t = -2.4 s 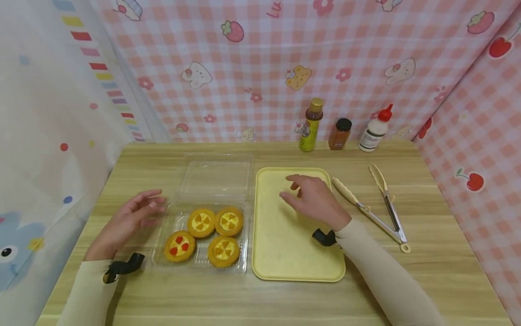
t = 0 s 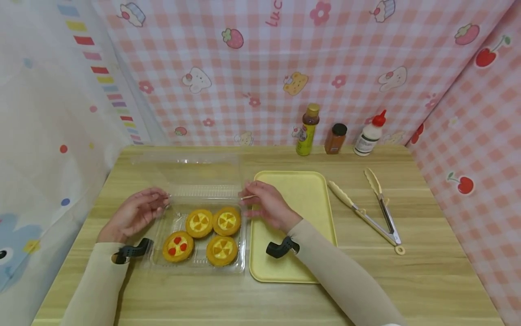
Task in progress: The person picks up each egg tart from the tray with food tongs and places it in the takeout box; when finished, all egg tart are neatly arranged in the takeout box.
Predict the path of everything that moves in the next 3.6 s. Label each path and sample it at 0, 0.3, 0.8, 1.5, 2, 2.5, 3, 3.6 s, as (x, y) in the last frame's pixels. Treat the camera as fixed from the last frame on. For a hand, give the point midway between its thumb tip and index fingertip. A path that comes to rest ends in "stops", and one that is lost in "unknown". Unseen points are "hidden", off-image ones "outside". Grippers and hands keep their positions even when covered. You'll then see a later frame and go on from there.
clear plastic takeout box: (200, 216) (198, 221) (195, 231) (196, 236) (197, 236) (197, 237) (197, 232) (199, 227)
left hand: (164, 194) (160, 191) (157, 201) (155, 223) (151, 242) (155, 257) (155, 259) (157, 255)
right hand: (244, 187) (243, 190) (240, 196) (242, 219) (242, 236) (239, 260) stops

